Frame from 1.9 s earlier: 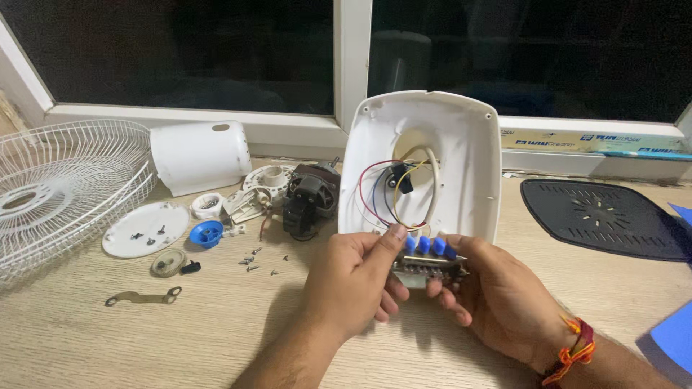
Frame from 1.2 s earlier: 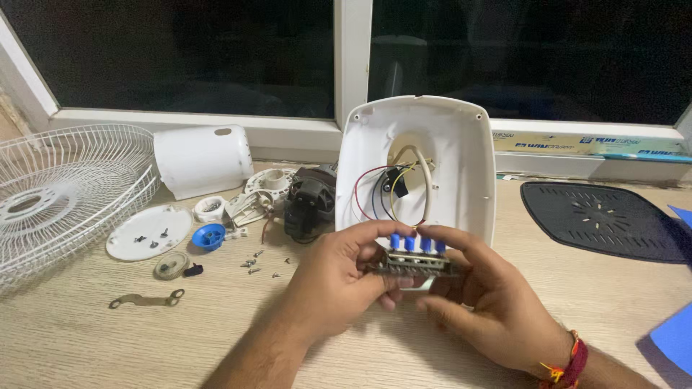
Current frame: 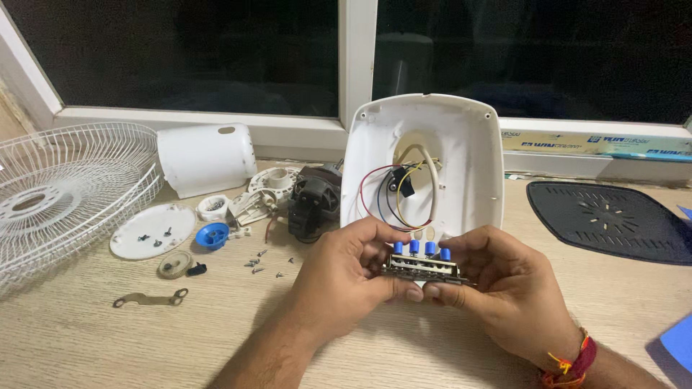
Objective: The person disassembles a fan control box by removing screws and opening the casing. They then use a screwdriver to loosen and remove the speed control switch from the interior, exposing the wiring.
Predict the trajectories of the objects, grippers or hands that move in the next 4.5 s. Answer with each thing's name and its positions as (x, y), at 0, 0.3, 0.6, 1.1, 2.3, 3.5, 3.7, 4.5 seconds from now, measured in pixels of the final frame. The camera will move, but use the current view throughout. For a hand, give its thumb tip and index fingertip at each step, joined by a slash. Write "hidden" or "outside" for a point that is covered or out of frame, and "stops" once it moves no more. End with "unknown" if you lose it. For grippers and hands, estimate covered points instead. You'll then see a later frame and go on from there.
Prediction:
switch assembly with four blue buttons: (423, 266) (424, 269) (425, 269) (428, 276) (350, 247) (340, 244) (339, 240) hidden
white plastic fan base casing: (424, 184) (424, 184) (424, 184) (424, 184) (424, 184) (424, 184) (424, 184) (463, 203)
green-handled screwdriver: hidden hidden hidden hidden (435, 265) (545, 214) hidden hidden
left hand: (416, 289)/(413, 245) (416, 297)/(421, 238) (417, 294)/(422, 243) (405, 305)/(421, 256) (337, 262)/(341, 239) (350, 263)/(336, 233) (367, 233)/(354, 209) (394, 240)/(377, 197)
right hand: (437, 290)/(438, 253) (439, 293)/(435, 242) (437, 291)/(430, 247) (440, 308)/(426, 254) (441, 286)/(445, 277) (561, 210)/(553, 204) (561, 219)/(554, 205) (427, 263)/(449, 204)

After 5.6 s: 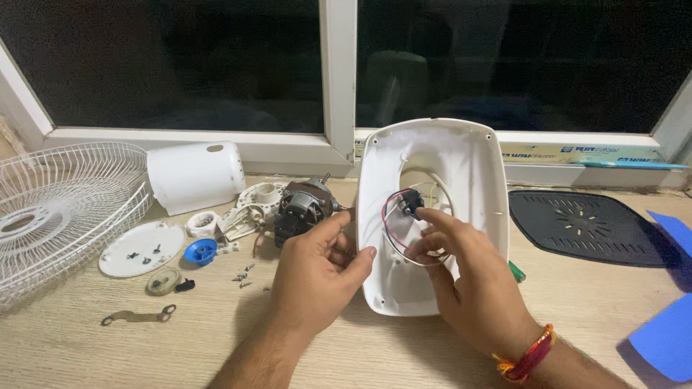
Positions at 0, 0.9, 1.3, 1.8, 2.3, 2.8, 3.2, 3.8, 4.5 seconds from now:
white plastic fan base casing: (432, 216) (437, 218) (436, 221) (444, 222) (436, 221) (429, 222) (425, 218) (426, 207) (400, 210)
green-handled screwdriver: (516, 272) (516, 272) (516, 272) (516, 272) (516, 272) (516, 272) (516, 272) (501, 262) (489, 254)
bundle of multicolored wires: (416, 221) (472, 171) (480, 174) (461, 162) (482, 178) (531, 170) (511, 195) (465, 223) (437, 231)
left hand: (370, 254)/(357, 214) (378, 257)/(359, 213) (375, 256)/(362, 214) (385, 262)/(364, 207) (368, 255)/(353, 208) (353, 248)/(339, 201) (346, 243)/(332, 202) (358, 245)/(348, 194) (372, 235)/(365, 175)
right hand: (428, 262)/(423, 210) (467, 214)/(477, 143) (484, 208)/(499, 138) (464, 196)/(465, 124) (498, 188)/(518, 127) (562, 173)/(549, 151) (563, 170)/(539, 175) (448, 261)/(469, 223) (475, 263)/(489, 252)

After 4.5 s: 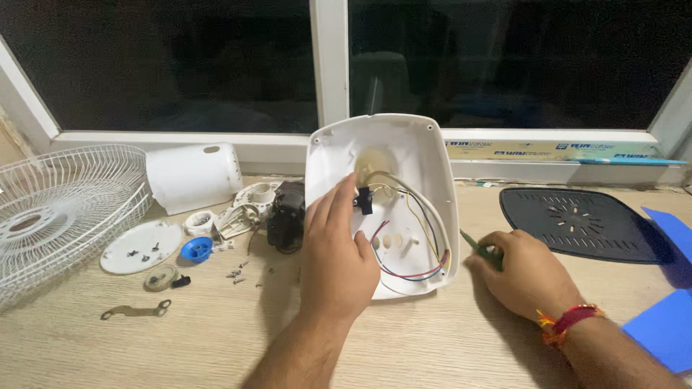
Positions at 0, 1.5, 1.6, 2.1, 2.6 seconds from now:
white plastic fan base casing: (382, 205) (418, 207) stops
green-handled screwdriver: (481, 251) (437, 230) (438, 227) (435, 229) (431, 221)
left hand: (361, 231)/(353, 172) (406, 267)/(387, 195) (405, 269)/(387, 194) (405, 273)/(388, 196) (402, 274)/(389, 195)
right hand: (468, 259)/(484, 249) (430, 229)/(445, 229) (429, 228)/(445, 230) (425, 232)/(445, 229) (425, 219)/(433, 215)

